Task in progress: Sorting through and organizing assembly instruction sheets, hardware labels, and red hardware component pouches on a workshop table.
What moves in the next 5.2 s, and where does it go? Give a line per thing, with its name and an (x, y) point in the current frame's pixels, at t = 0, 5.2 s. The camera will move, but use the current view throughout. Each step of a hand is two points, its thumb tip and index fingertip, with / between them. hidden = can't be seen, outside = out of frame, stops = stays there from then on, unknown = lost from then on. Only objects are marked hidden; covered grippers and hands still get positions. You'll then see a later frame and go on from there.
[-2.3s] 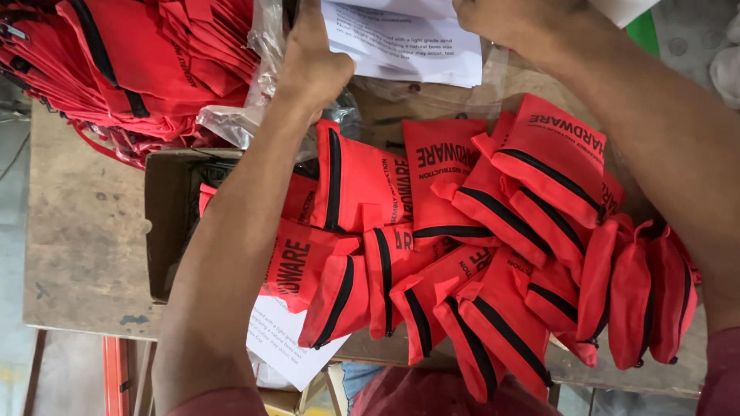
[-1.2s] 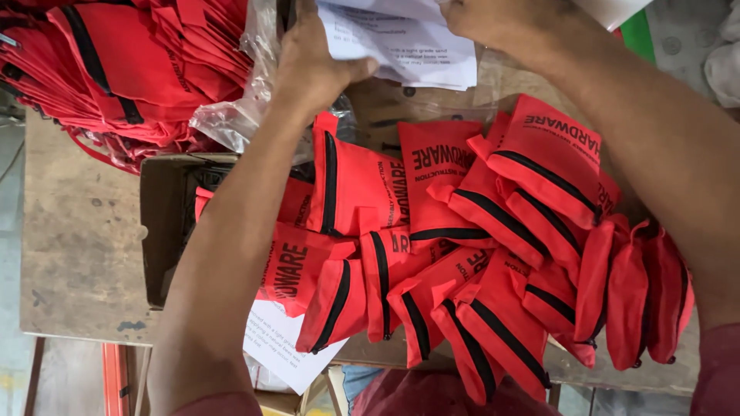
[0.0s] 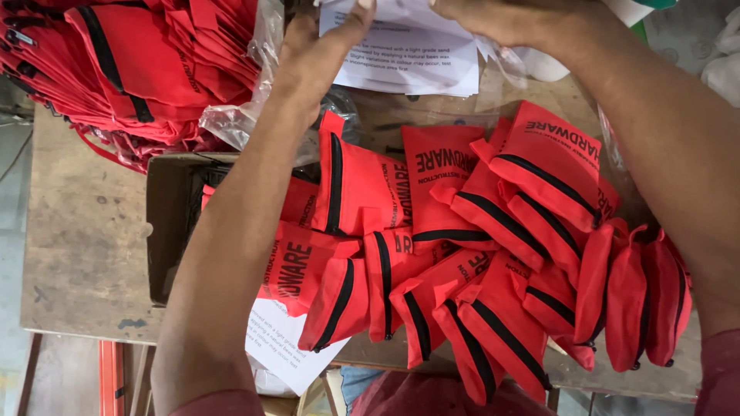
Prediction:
clear plastic bag of leaflets: (422, 16) (412, 48)
left hand: (370, 12)/outside (377, 21)/(358, 15)
right hand: (440, 3)/(478, 32) (488, 58)/(452, 36)

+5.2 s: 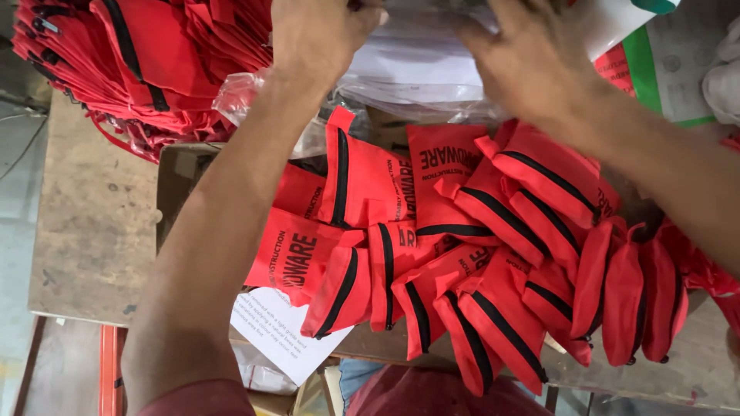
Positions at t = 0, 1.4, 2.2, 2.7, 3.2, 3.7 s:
stack of white printed instruction sheets: (414, 64) (425, 59) (428, 73) (420, 71) (423, 63) (424, 56)
right hand: (494, 56)/(456, 34) (470, 66)/(464, 5) (509, 74)/(490, 53) (483, 90)/(451, 65) (478, 60)/(456, 28) (473, 67)/(443, 42)

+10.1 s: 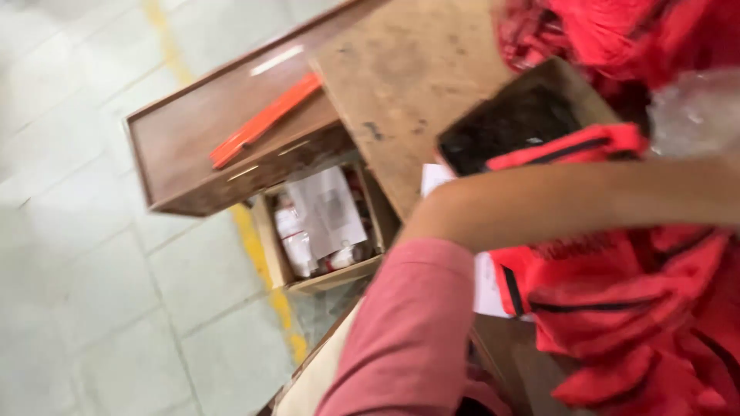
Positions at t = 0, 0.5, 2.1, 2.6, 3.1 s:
left hand: (612, 75)/(641, 57) (633, 255)/(666, 232) unknown

